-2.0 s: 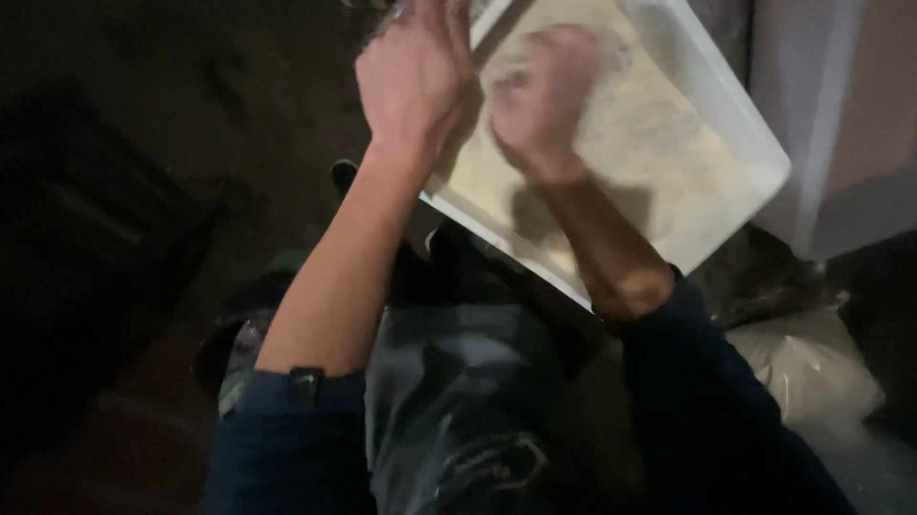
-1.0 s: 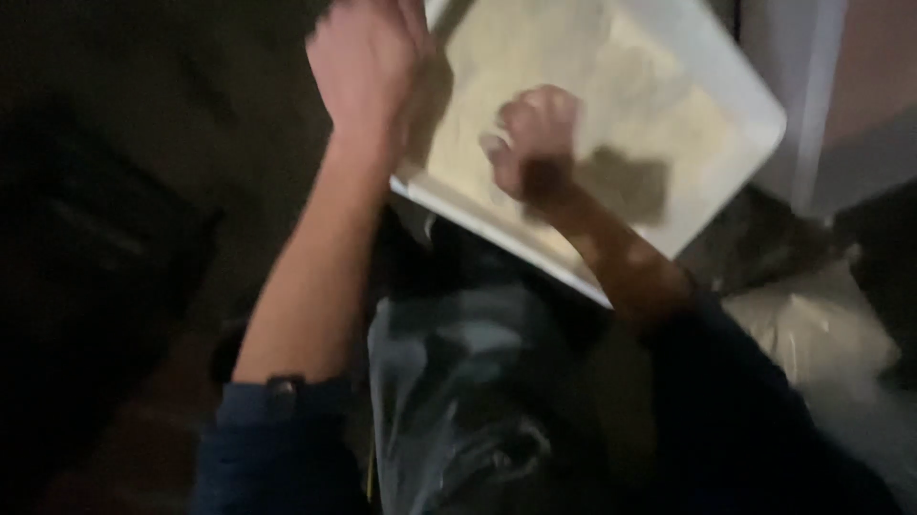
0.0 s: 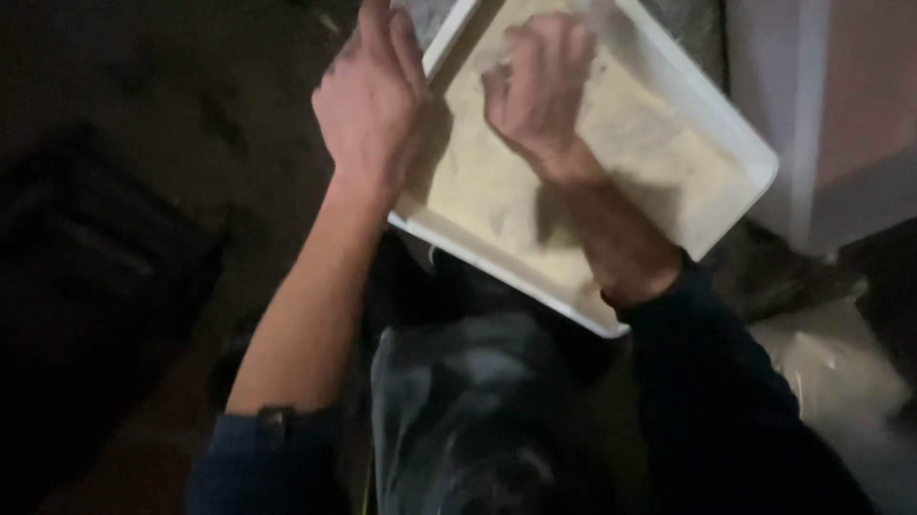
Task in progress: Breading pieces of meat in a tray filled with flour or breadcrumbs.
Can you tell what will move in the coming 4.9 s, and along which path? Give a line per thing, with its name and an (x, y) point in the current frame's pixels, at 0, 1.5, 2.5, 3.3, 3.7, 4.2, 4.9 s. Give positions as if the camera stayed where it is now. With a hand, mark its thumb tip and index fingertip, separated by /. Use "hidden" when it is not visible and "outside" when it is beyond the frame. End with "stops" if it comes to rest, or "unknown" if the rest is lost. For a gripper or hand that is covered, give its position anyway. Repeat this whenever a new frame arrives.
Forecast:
white plastic tray of breadcrumbs: (573, 140) (583, 148) (611, 193) (579, 155) stops
left hand: (394, 5)/(374, 6) (441, 19)/outside (475, 78)/(444, 55) (442, 50)/(414, 58) (459, 48)/(435, 59) (462, 39)/(434, 45) (461, 34)/(438, 46)
right hand: (493, 43)/outside (702, 181)/(731, 158) (675, 137)/(695, 137) (699, 183)/(687, 167) (648, 142)/(660, 126) (619, 108)/(619, 95) (657, 160)/(649, 168)

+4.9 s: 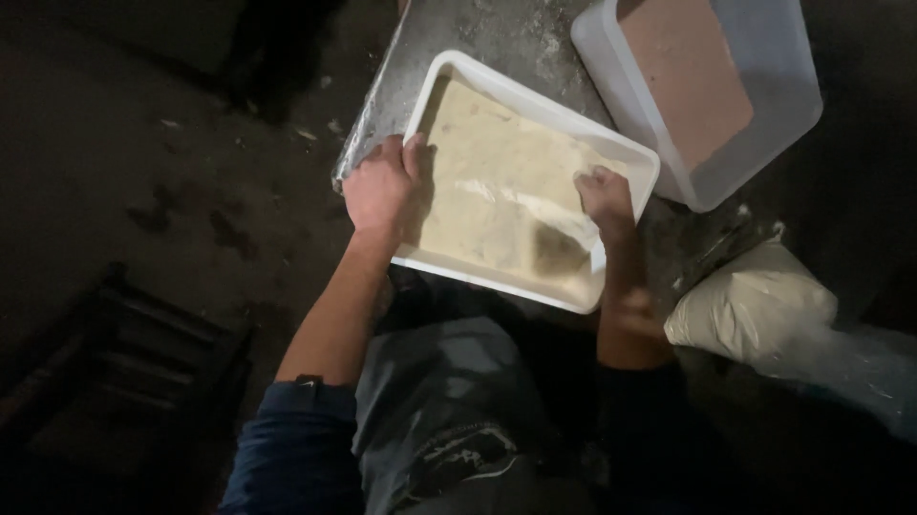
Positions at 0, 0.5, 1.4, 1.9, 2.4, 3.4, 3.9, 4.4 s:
white plastic tray of breadcrumbs: (513, 186) (518, 190) (514, 209) (515, 199) (509, 192) (505, 197) (491, 187) (488, 187)
left hand: (415, 139)/(402, 147) (418, 147)/(400, 159) (421, 142)/(395, 138) (433, 137)/(415, 144) (408, 136)/(385, 132) (395, 138)/(380, 144) (391, 125)/(380, 141) (387, 126)/(379, 144)
right hand: (578, 179)/(576, 185) (590, 163)/(598, 159) (582, 131)/(588, 123) (634, 165)/(640, 163) (565, 151)/(573, 146) (460, 163)/(464, 151) (438, 119)/(434, 94) (482, 115)/(467, 99)

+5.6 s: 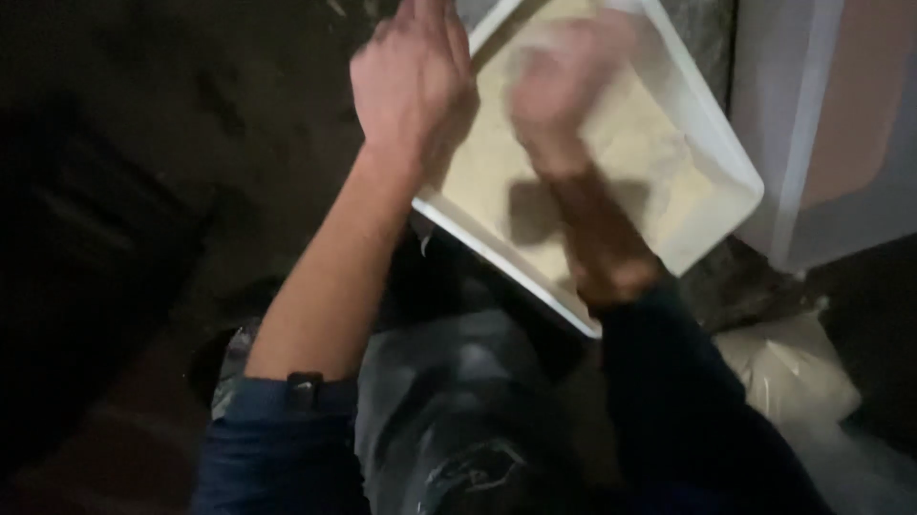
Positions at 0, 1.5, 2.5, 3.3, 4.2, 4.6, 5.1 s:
white plastic tray of breadcrumbs: (580, 150) (575, 152) (581, 152) (602, 162) (579, 177) (585, 174) (577, 171)
left hand: (444, 22)/outside (438, 44)/outside (435, 41)/outside (476, 59)/(458, 15) (452, 79)/(430, 84) (452, 95)/(449, 43) (493, 111)/(490, 37)
right hand: (515, 56)/(530, 44) (526, 113)/(532, 108) (514, 104)/(529, 92) (585, 139)/(603, 129) (601, 237)/(611, 230) (661, 240)/(672, 228) (656, 236)/(662, 229)

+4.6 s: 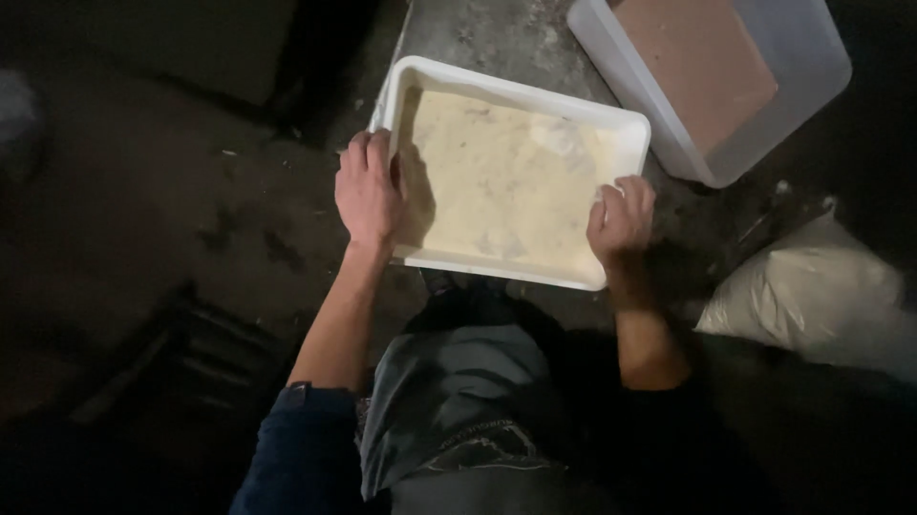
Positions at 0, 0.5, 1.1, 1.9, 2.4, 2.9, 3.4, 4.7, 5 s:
white plastic tray of breadcrumbs: (513, 175) (517, 177) (517, 179) (510, 172) (510, 172) (505, 172) (501, 170) (492, 168) (489, 166)
left hand: (399, 160)/(384, 131) (443, 161)/(420, 117) (432, 155)/(420, 144) (440, 190)/(423, 181) (408, 163)/(403, 159) (401, 148)/(370, 104) (389, 145)/(368, 103) (406, 141)/(371, 99) (402, 143)/(382, 117)
right hand: (603, 201)/(605, 189) (601, 200)/(604, 193) (599, 203)/(603, 195) (523, 253)/(519, 241) (468, 250)/(473, 244) (593, 193)/(591, 190) (612, 129)/(594, 126) (595, 181)/(594, 171) (544, 129)/(539, 120)

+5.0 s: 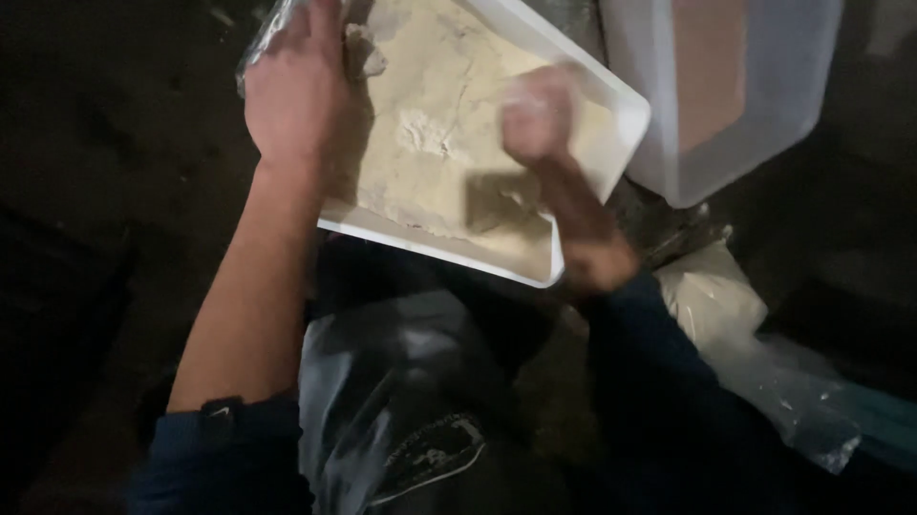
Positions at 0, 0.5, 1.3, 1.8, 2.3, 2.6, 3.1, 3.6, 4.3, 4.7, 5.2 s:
white plastic tray of breadcrumbs: (466, 122) (461, 126) (470, 123) (466, 124) (476, 126) (472, 128) (472, 130) (482, 121) (484, 132) (491, 133) (489, 123)
left hand: (349, 48)/outside (337, 71)/(333, 51) (352, 47)/(339, 53) (351, 51)/(330, 58) (349, 46)/outside (342, 50)/(323, 31) (351, 49)/(336, 56) (347, 48)/(338, 37) (335, 41)/(331, 3) (364, 38)/(349, 31) (344, 24)/(328, 0)
right hand: (540, 91)/(540, 78) (451, 92)/(454, 74) (470, 137)/(483, 120) (478, 197)/(522, 148) (448, 190)/(464, 162) (464, 106)/(479, 85) (425, 161)/(445, 142) (383, 151)/(406, 125) (420, 139)/(446, 79) (444, 140)/(460, 78) (390, 122)/(385, 78)

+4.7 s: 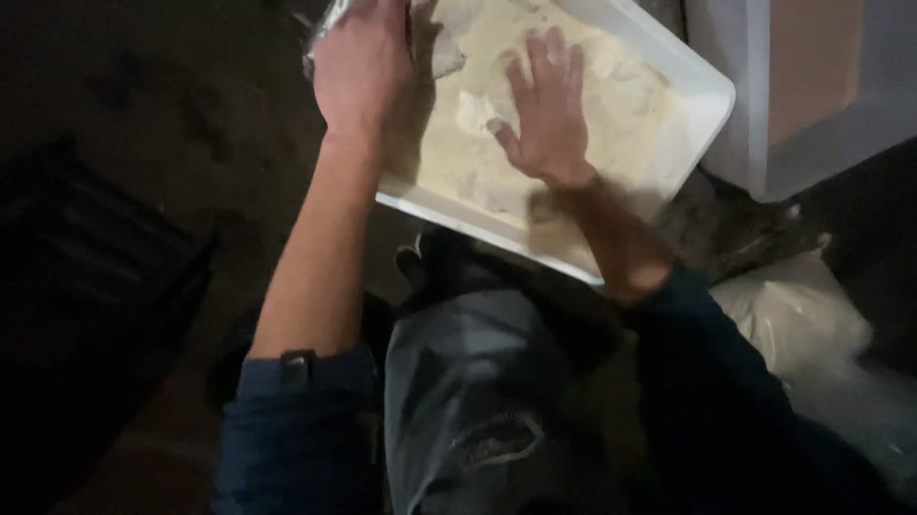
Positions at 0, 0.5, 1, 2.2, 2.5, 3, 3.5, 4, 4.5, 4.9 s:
white plastic tray of breadcrumbs: (542, 114) (539, 102) (542, 112) (535, 114) (532, 112) (524, 105) (506, 83) (512, 77) (526, 106) (523, 109)
left hand: (414, 14)/(400, 8) outside (390, 1)/outside (358, 44)/(338, 29) (357, 42)/(334, 26) (355, 42)/(336, 24) (368, 30)/(351, 28) (372, 34)/(356, 36) (387, 54)/(371, 53) (379, 54)/(361, 45)
right hand: (493, 122)/(514, 57) (438, 104)/(435, 58) (449, 114)/(452, 58) (517, 32)/(498, 30) (493, 20)/(477, 10) outside outside (458, 0)/outside (447, 96)/(443, 98) (450, 84)/(452, 82)

